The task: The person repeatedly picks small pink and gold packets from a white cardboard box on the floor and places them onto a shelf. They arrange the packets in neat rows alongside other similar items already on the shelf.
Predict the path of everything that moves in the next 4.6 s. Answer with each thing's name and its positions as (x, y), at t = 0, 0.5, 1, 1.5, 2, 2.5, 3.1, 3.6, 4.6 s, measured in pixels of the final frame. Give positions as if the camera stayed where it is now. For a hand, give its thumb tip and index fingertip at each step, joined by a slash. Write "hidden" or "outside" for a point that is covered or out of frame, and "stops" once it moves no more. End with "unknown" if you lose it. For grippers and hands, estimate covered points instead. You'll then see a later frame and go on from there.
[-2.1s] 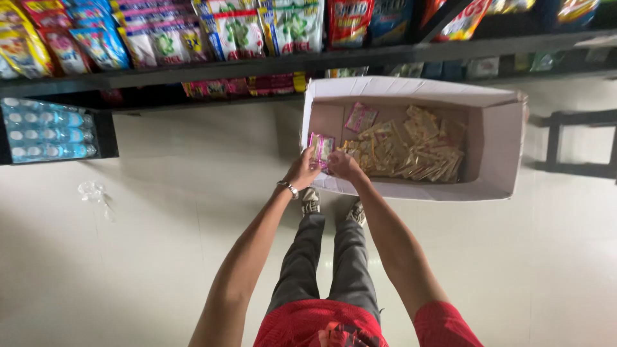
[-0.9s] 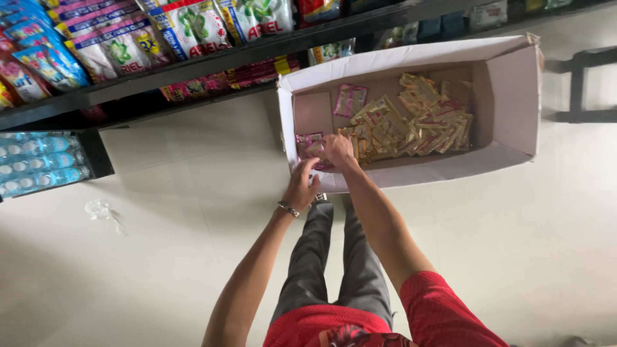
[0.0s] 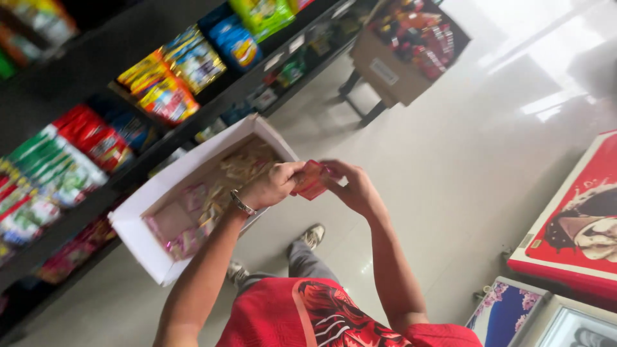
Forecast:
pink and gold sachet: (311, 179) (439, 87) outside outside outside outside outside stops
left hand: (306, 174)/(315, 166) (414, 98)/(412, 94) outside outside outside outside outside (330, 86)/(316, 86) (175, 259)/(166, 263)
right hand: (324, 178)/(324, 159) (452, 91)/(454, 80) outside outside outside outside outside (347, 18)/(333, 23) (187, 237)/(189, 237)

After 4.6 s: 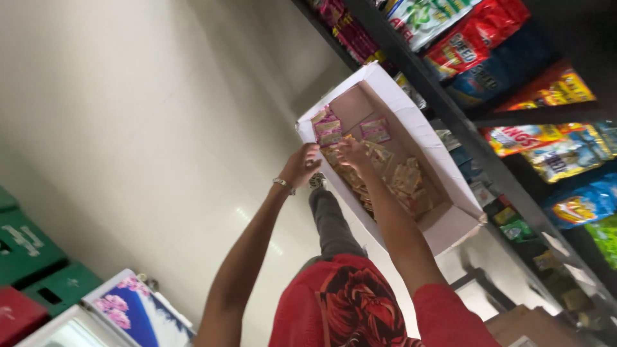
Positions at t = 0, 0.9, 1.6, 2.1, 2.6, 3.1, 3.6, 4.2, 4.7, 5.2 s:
pink and gold sachet: (329, 132) (342, 117) outside outside outside outside outside outside outside hidden
left hand: (322, 161)/(317, 147) (313, 131)/(316, 122) outside outside outside outside outside outside outside outside
right hand: (337, 146)/(335, 144) (344, 123)/(348, 118) outside outside outside outside outside outside outside outside

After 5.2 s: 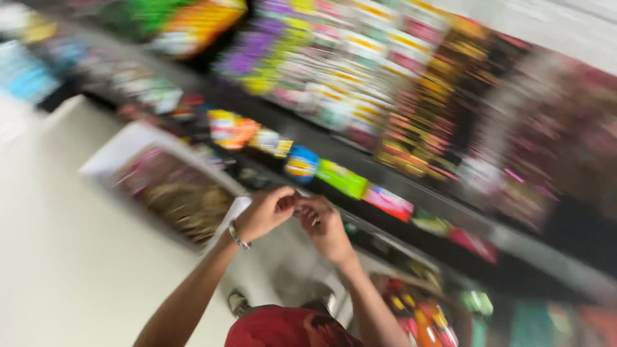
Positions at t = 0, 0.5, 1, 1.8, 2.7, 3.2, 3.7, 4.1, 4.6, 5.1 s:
pink and gold sachet: (137, 182) (137, 182) (137, 182) (137, 182) (100, 149) (70, 199) (96, 309) (232, 317) (436, 268) (591, 168)
left hand: (292, 206)/(293, 195) (24, 266)/(27, 253) outside (77, 149)/(86, 146) (75, 134)/(86, 124) (76, 185)/(87, 183) (81, 293)/(88, 290) (213, 303)/(235, 296) (408, 256)/(447, 236) (573, 161)/(596, 137)
right hand: (303, 217)/(298, 202) (107, 242)/(103, 236) (105, 193)/(111, 188) (117, 179)/(121, 172) (101, 152)/(124, 146) (60, 206)/(87, 208) (95, 329)/(127, 326) (228, 335)/(261, 328) (429, 289)/(473, 270) (606, 181)/(616, 174)

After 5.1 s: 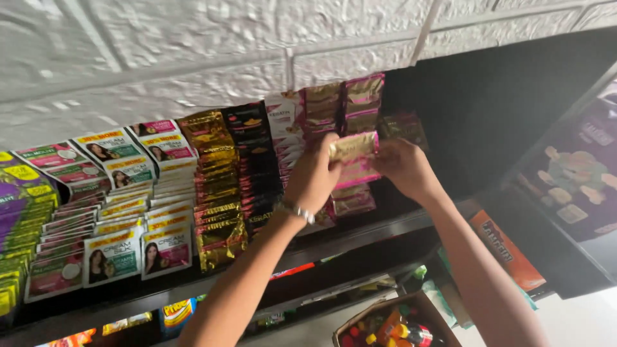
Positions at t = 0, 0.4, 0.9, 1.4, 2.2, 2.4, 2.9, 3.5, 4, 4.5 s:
pink and gold sachet: (355, 159) (352, 194) (350, 187) (341, 192) stops
left hand: (339, 164)/(335, 139) (327, 187)/(331, 168) (323, 196)/(328, 169) (298, 266)/(293, 241) outside outside outside outside outside outside
right hand: (371, 161)/(374, 151) (363, 193)/(368, 183) (357, 195)/(364, 183) (317, 254)/(319, 241) outside outside outside outside outside outside

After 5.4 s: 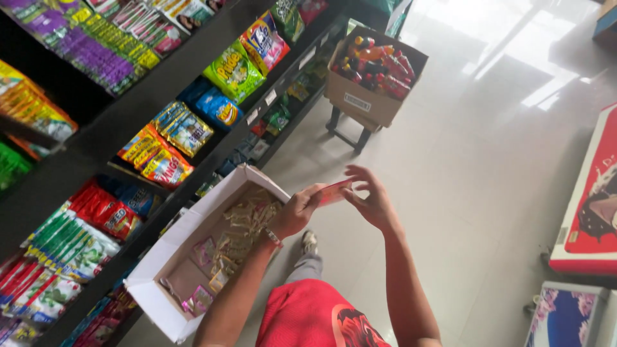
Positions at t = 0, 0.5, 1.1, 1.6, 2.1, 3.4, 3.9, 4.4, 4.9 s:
pink and gold sachet: (333, 193) (330, 69) outside outside outside hidden hidden hidden hidden
left hand: (321, 192)/(329, 187) (324, 57)/(324, 45) outside outside outside (274, 141)/(268, 141) (251, 257)/(207, 281) outside outside/(14, 343)
right hand: (342, 187)/(347, 168) (340, 56)/(337, 48) outside outside outside (271, 111)/(259, 114) (234, 251)/(196, 258) (126, 280)/(90, 279) (50, 312)/(29, 310)

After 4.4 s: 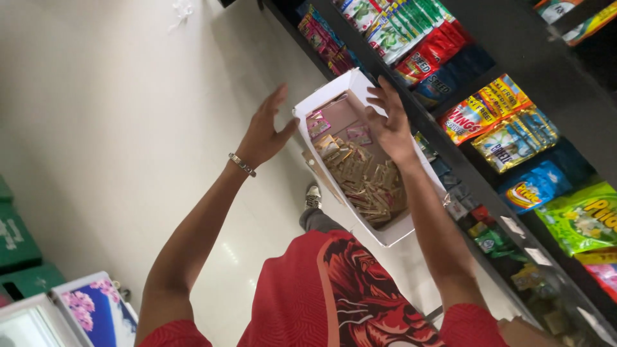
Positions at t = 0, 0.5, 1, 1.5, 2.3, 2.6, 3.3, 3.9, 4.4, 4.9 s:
pink and gold sachet: (317, 124) (317, 124) (317, 124) (315, 125) (352, 137) (388, 271) outside outside outside outside
left hand: (297, 125)/(286, 88) (333, 24)/(341, 13) (329, 26)/(337, 30) (337, 31)/(348, 32) (367, 137)/(384, 140) (402, 261)/(411, 265) outside outside outside outside
right hand: (369, 111)/(380, 79) (359, 42)/(366, 22) (328, 93)/(335, 93) (317, 118)/(313, 122) (362, 142)/(387, 143) (371, 268)/(392, 278) outside outside outside outside

